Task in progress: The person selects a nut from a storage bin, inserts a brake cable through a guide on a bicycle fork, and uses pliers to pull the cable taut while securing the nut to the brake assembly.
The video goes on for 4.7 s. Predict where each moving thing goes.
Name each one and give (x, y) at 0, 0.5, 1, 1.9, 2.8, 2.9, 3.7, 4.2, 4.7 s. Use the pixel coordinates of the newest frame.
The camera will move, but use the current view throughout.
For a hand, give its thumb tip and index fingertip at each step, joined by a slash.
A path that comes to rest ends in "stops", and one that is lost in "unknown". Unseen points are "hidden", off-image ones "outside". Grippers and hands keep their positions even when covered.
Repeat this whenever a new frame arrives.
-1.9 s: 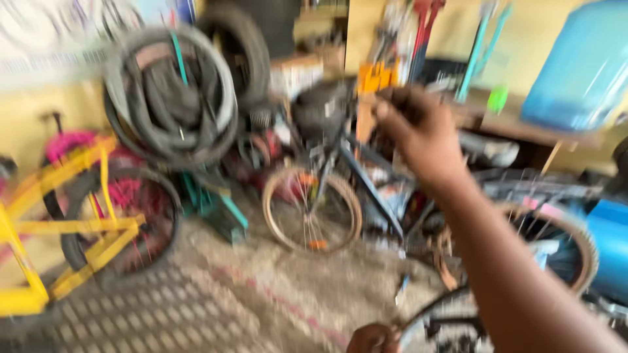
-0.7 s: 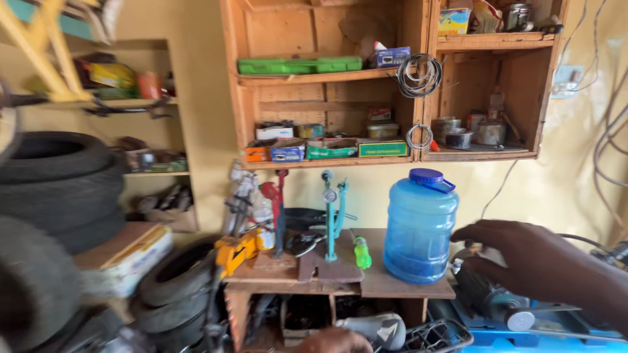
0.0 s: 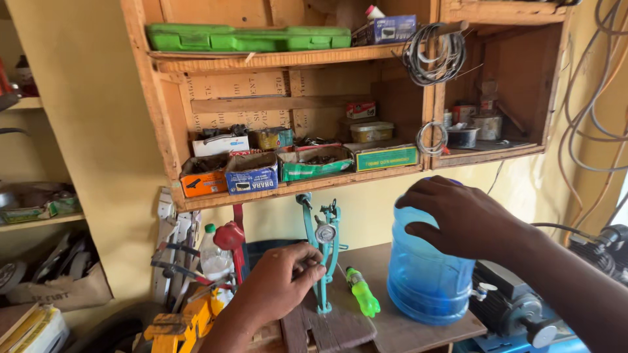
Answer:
green cardboard box of nuts and bolts: (314, 163) (314, 163) (333, 164) (319, 166) (309, 156) (309, 156) (309, 156) hidden hidden
small silver nut: hidden hidden hidden hidden (321, 196) (330, 205) hidden hidden hidden
left hand: (326, 270)/(321, 262) (317, 219)/(307, 185) (306, 219)/(304, 197) (302, 210)/(307, 193) (317, 201)/(315, 199) (325, 209)/(322, 208) unknown
right hand: (405, 232)/(397, 205) (363, 191)/(358, 176) (331, 161)/(326, 151) (284, 180)/(280, 175) (327, 201)/(323, 193) (338, 212)/(333, 204) unknown

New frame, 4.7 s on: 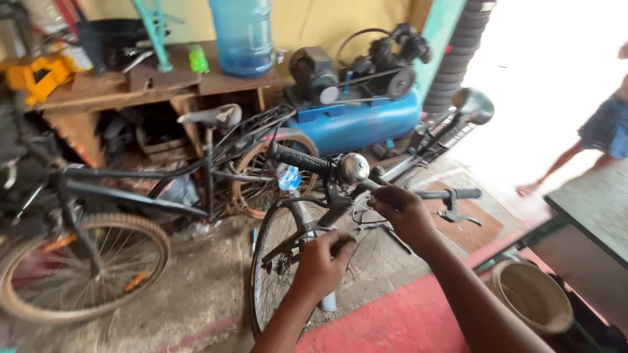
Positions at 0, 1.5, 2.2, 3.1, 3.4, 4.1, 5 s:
grey bicycle with bell and mudguards: (368, 194) (395, 206) (381, 204) (378, 202) (373, 205) (369, 207) (367, 206)
left hand: (354, 244)/(353, 240) (337, 216)/(329, 212) (328, 210)/(316, 212) (326, 212)/(315, 214) (324, 213)/(315, 216) stops
right hand: (377, 205)/(375, 195) (354, 216)/(348, 212) (342, 213)/(337, 211) (352, 210)/(348, 207) (348, 209)/(346, 212) (342, 209)/(346, 215) (348, 213)/(345, 206)

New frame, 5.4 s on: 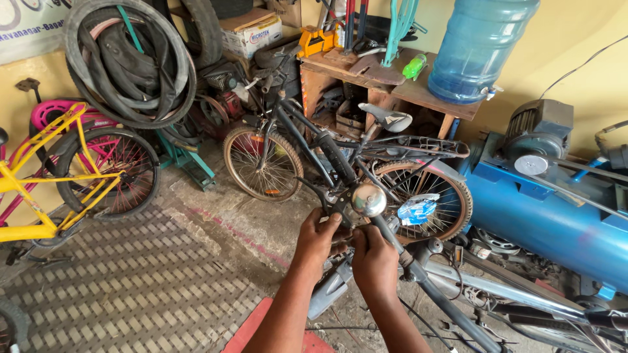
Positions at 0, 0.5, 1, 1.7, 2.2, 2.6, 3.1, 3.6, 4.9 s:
grey bicycle with bell and mudguards: (422, 273) (420, 274) (434, 285) (393, 251) (382, 258) (391, 282) (397, 287) (388, 289) (364, 305)
left hand: (339, 215)/(338, 217) (335, 217)/(335, 219) (338, 223)/(339, 224) (304, 314)/(286, 296) (313, 299)/(304, 288) (316, 293)/(311, 279) (344, 283)/(338, 263) (348, 284)/(340, 268) (352, 298)/(350, 284)
right hand: (359, 232)/(361, 232) (354, 233)/(358, 240) (352, 246)/(361, 231) outside/(377, 350) (385, 264)/(378, 251) (378, 290)/(374, 279) (361, 301)/(364, 295) (340, 342)/(341, 335) (331, 316)/(329, 309)

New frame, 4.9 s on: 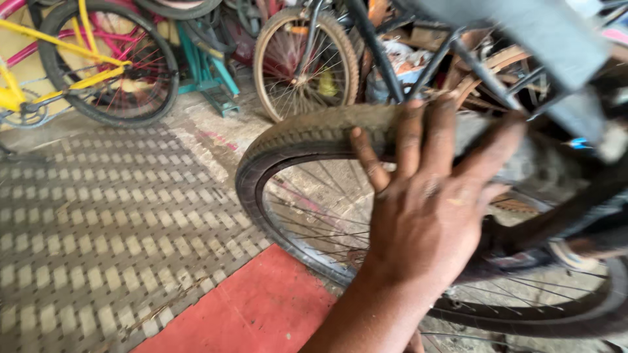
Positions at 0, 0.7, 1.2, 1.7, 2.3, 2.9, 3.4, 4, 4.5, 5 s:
grey bicycle with bell and mudguards: (559, 196) hidden outside outside hidden hidden hidden hidden hidden hidden
left hand: (499, 183)/(521, 113) (460, 186)/(448, 161) (500, 260)/(492, 250) (505, 250)/(497, 246) (537, 241)/(520, 240) (541, 237)/(519, 238) outside/(612, 210) (570, 149)/(575, 142) (581, 162)/(584, 170) outside
right hand: (372, 290)/(369, 278) (458, 323)/(459, 315) (437, 327)/(434, 301) (447, 311)/(445, 283) (473, 277)/(479, 283) (523, 239)/(524, 230) outside unknown

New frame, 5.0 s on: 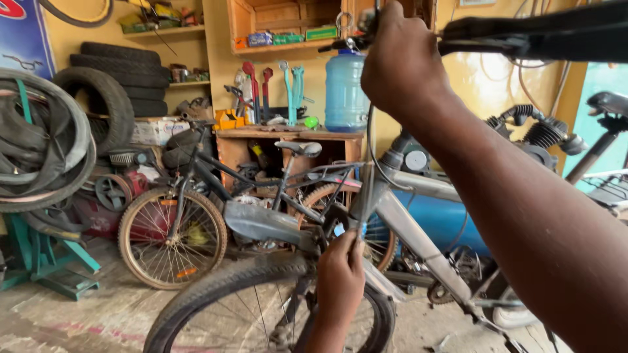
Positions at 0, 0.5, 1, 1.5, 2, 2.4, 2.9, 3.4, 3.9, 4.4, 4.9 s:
grey bicycle with bell and mudguards: (392, 206) (380, 214) (380, 217) (376, 215) (375, 217) (379, 229) (387, 242) (387, 242) (372, 239) (368, 228) (347, 223)
black brake cable housing: (370, 167) (395, 136) (432, 187) (431, 185) (429, 196) (447, 235) (463, 230) (426, 230) outside outside (353, 341)
left hand: (355, 246)/(355, 241) (259, 280)/(240, 265) (217, 250)/(204, 241) (320, 58)/(330, 36) (320, 51)/(329, 49) (315, 49)/(329, 49) (301, 117)/(280, 73) (259, 177)/(222, 146) outside (275, 319)/(239, 271) (268, 242)/(245, 213)
right hand: (383, 50)/(391, 32) (393, 26)/outside (394, 59)/(378, 34) (382, 73)/(361, 60) (380, 75)/(358, 64) (386, 98)/(374, 63) (390, 328)/(418, 280) (346, 327)/(343, 297) (334, 325)/(328, 312) (323, 298)/(319, 293) (308, 288)/(311, 267)

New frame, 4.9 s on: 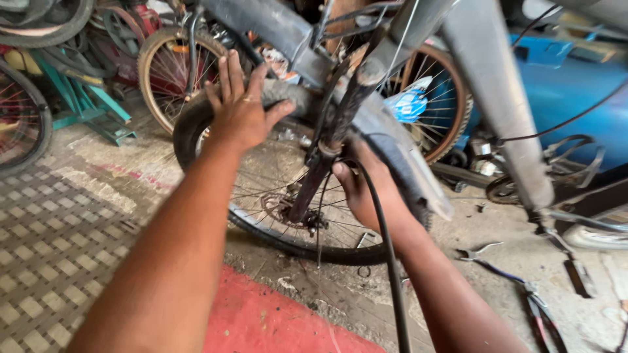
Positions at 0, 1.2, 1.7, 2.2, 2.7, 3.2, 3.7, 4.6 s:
grey bicycle with bell and mudguards: (412, 69) (424, 59) stops
black brake cable housing: (388, 240) hidden (380, 214) (374, 217) (353, 240) (373, 233) (377, 237) (384, 239)
blue-handled cutting pliers: (485, 261) (484, 254) (463, 254) (491, 252) (480, 249) (397, 241) (357, 234) (348, 241)
left hand: (292, 103)/(263, 61) (341, 224)/(334, 222) (332, 222)/(329, 219) (331, 220)/(331, 221) (333, 225)/(326, 223) (332, 230)/(334, 228) (331, 230)/(336, 234) (328, 236)/(333, 236)
right hand: (337, 167)/(345, 141) (478, 281)/(485, 270) (470, 274)/(472, 277) (483, 278)/(487, 279) (450, 276)/(437, 218) (400, 272)/(394, 256) (383, 258)/(374, 244) (375, 254)/(372, 252)

